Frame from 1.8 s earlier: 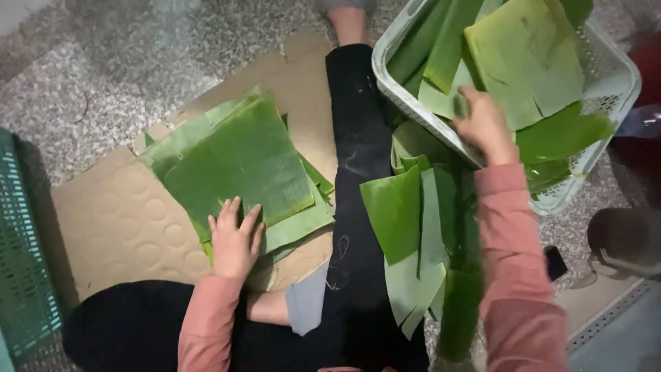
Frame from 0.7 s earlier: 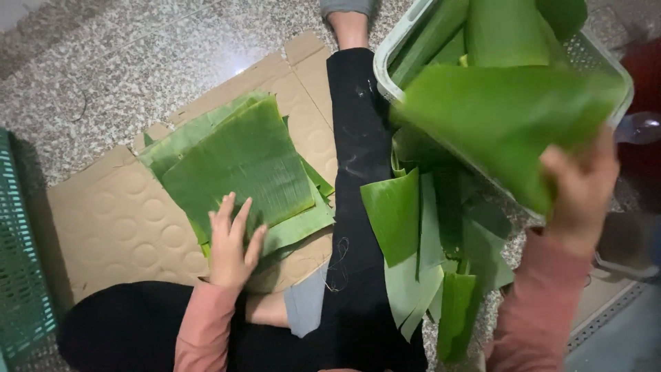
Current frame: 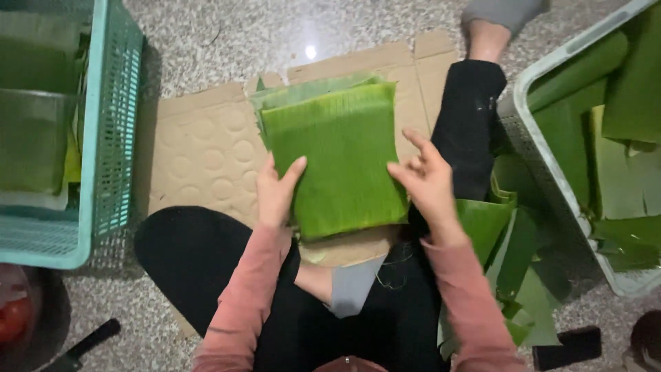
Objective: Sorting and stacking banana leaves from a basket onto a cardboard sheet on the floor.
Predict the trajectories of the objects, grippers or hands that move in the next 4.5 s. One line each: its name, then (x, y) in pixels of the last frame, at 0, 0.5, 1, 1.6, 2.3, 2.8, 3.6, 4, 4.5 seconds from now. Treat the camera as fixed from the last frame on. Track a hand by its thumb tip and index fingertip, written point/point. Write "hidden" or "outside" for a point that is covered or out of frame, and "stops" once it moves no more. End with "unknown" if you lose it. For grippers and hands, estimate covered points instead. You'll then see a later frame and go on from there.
bright green square banana leaf: (336, 160) (341, 149) (333, 146) (351, 194) stops
large grey-green banana leaf: (513, 248) (513, 248) (513, 248) (526, 255) (542, 264) (496, 264) (333, 122) (338, 123) (351, 126)
left hand: (305, 161)/(294, 149) (326, 170)/(326, 153) (315, 169)/(295, 138) (314, 178)/(295, 145) (315, 179)/(302, 153) (414, 261)/(391, 197) (308, 160)/(304, 163) (300, 166)/(276, 139) (348, 184)/(348, 154)
right hand: (392, 171)/(408, 136) (394, 152)/(404, 128) (373, 154)/(387, 126) (519, 161)/(536, 143) (556, 289)/(575, 279) (535, 315)/(542, 304) (383, 146)/(394, 135) (388, 151)/(395, 149) (444, 237)/(448, 225)

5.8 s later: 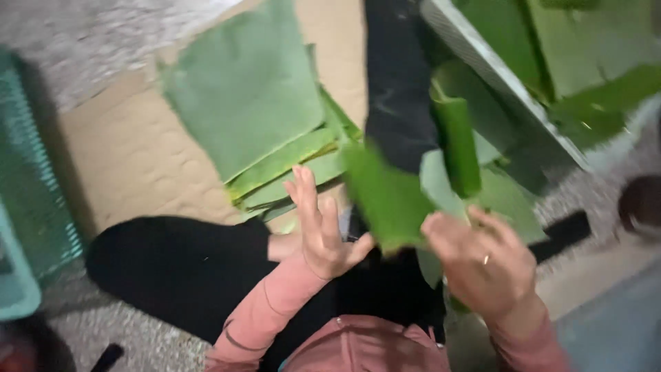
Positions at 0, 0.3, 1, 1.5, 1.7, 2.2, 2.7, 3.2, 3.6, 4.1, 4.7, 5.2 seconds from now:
banana leaf with pale green underside: (387, 196) (328, 205) (305, 178) (269, 138) (271, 139) (262, 147) (277, 142) stops
left hand: (376, 229)/(331, 199) (335, 224)/(302, 192) (236, 169)/(233, 159) (208, 153)/(201, 153) (210, 153)/(204, 154) (202, 156)/(185, 162) (170, 158)/(163, 156) (172, 158)/(166, 153) (173, 160)/(168, 154) stops
right hand: (442, 237)/(424, 225) (394, 224)/(384, 213) (332, 159)/(337, 104) (300, 103)/(314, 79) (307, 104)/(316, 94) (310, 106)/(322, 82) (509, 92)/(550, 47) (555, 101)/(584, 103) (570, 98)/(617, 91) (590, 72)/(592, 65) outside (575, 49)/(579, 41)

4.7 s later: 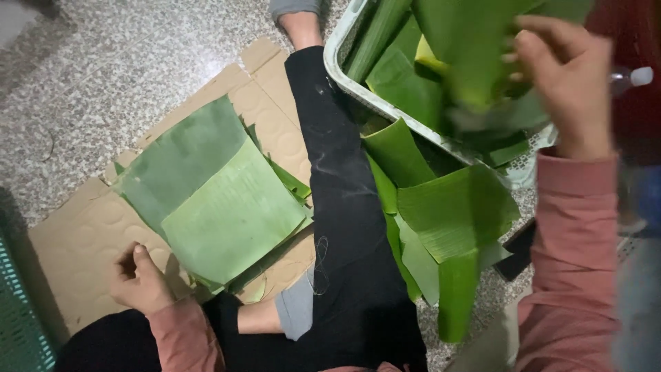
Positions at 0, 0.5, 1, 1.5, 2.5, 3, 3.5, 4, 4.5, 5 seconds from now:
dark green ribbed banana leaf: hidden (483, 73) (479, 68) (296, 226) (216, 193) (214, 185) stops
yellow-edged striped banana leaf: (398, 153) (398, 153) (398, 153) (398, 153) (398, 153) (398, 153) (398, 153) (398, 153) (390, 148) (385, 218)
curved glossy green banana leaf: (454, 210) (454, 210) (454, 210) (454, 210) (454, 210) (454, 210) (454, 210) (454, 210) (454, 210) (439, 189)
left hand: (138, 252)/(136, 247) (142, 250)/(138, 246) (134, 254)/(131, 248) (177, 259)/(228, 235) (156, 229)/(138, 218) (238, 239)/(224, 216) (238, 236)/(226, 215) (236, 239)/(222, 217) (239, 240)/(226, 218) (254, 235)/(241, 218)
right hand: (521, 42)/(519, 20) (464, 90)/(468, 83) (517, 62)/(530, 52) (371, 260)/(346, 262) (277, 193)/(256, 189) (287, 187)/(264, 179) (440, 149)/(463, 128) (441, 81)/(434, 62) (401, 170)/(414, 157) (442, 172)/(446, 159)

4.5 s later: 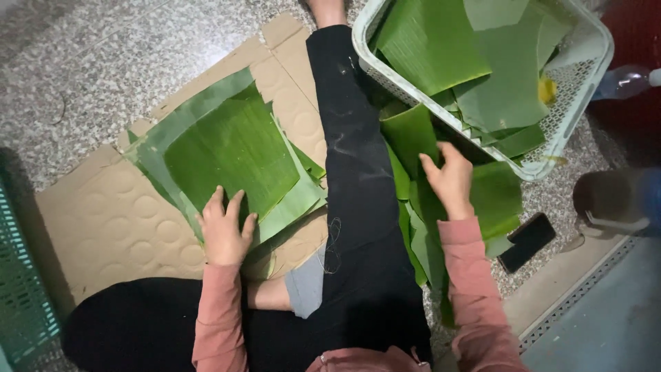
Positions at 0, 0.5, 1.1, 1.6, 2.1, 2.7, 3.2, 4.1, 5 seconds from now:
yellow-edged striped banana leaf: (411, 136) (410, 203) (366, 213) (379, 195) (375, 235) (381, 238) (380, 242) (374, 249) (368, 240)
curved glossy green banana leaf: (485, 202) (468, 175) (451, 148) (474, 74) stops
broad green banana leaf: hidden hidden hidden hidden hidden hidden hidden (470, 169) (228, 160)
left hand: (254, 217)/(242, 195) (273, 212)/(262, 194) (271, 213)/(263, 197) (358, 231)/(339, 225) (339, 282)/(338, 275) (347, 275)/(334, 271) (346, 277)/(335, 272) (348, 267)/(330, 270) (198, 213)/(175, 207)
right hand: (421, 159)/(435, 147) (470, 161)/(475, 149) (518, 157)/(512, 159) (427, 184)/(436, 172) (429, 177)/(438, 165) (454, 173)/(445, 160) (457, 195)/(443, 169) (542, 176)/(553, 162) (289, 156)/(287, 151)

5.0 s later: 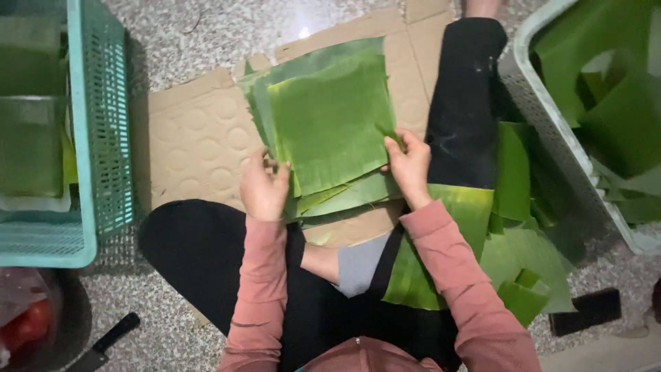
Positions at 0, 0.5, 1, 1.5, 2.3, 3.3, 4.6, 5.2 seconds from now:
wide green banana leaf with pale rim: (512, 170) (512, 170) (512, 170) (535, 179) (407, 261) (467, 270) (321, 141) (320, 136)
narrow curled banana leaf: hidden hidden hidden hidden hidden (597, 181) (323, 251) (323, 251)
left hand: (286, 165)/(266, 151) (327, 174)/(328, 159) (323, 178)/(322, 158) (328, 176)/(325, 158) (372, 217)/(396, 206) (422, 252)/(400, 197) (287, 151)/(269, 143) (331, 169)/(334, 157)
right hand: (389, 140)/(388, 134) (393, 144)/(403, 130) (461, 223)/(478, 196) (546, 210)/(552, 209) (415, 249)/(437, 227) (583, 226)/(609, 189) (378, 151)/(398, 105) (381, 144)/(398, 113)

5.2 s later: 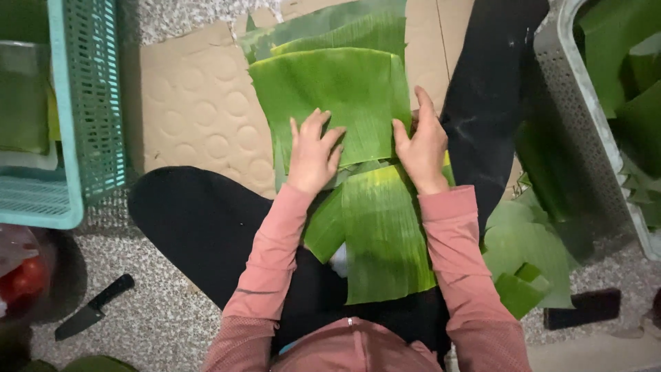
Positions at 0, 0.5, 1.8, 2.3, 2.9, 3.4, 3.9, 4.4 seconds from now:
yellow-edged striped banana leaf: (384, 236) (407, 253) (337, 92) (336, 102) stops
curved glossy green banana leaf: (640, 129) (640, 129) (640, 129) (640, 129) (640, 129) (640, 129) (640, 129) outside
narrow curled banana leaf: (324, 229) (324, 229) (324, 229) (350, 228) (557, 196) (468, 184) (490, 266) (517, 271)
small pale banana leaf: hidden hidden hidden hidden (471, 191) (413, 184) (428, 250) hidden
left hand: (338, 146)/(343, 133) (394, 221)/(391, 160) (343, 133)/(344, 117) (339, 138)/(342, 120) (348, 154)/(349, 138) (411, 233)/(401, 182) (420, 264)/(426, 244) (427, 234)/(429, 192)
right hand: (396, 123)/(418, 90) (422, 204)/(428, 203) (399, 94)/(403, 90) (379, 210)/(371, 203) (545, 225)/(532, 217) (449, 209)/(440, 197) (625, 173)/outside outside

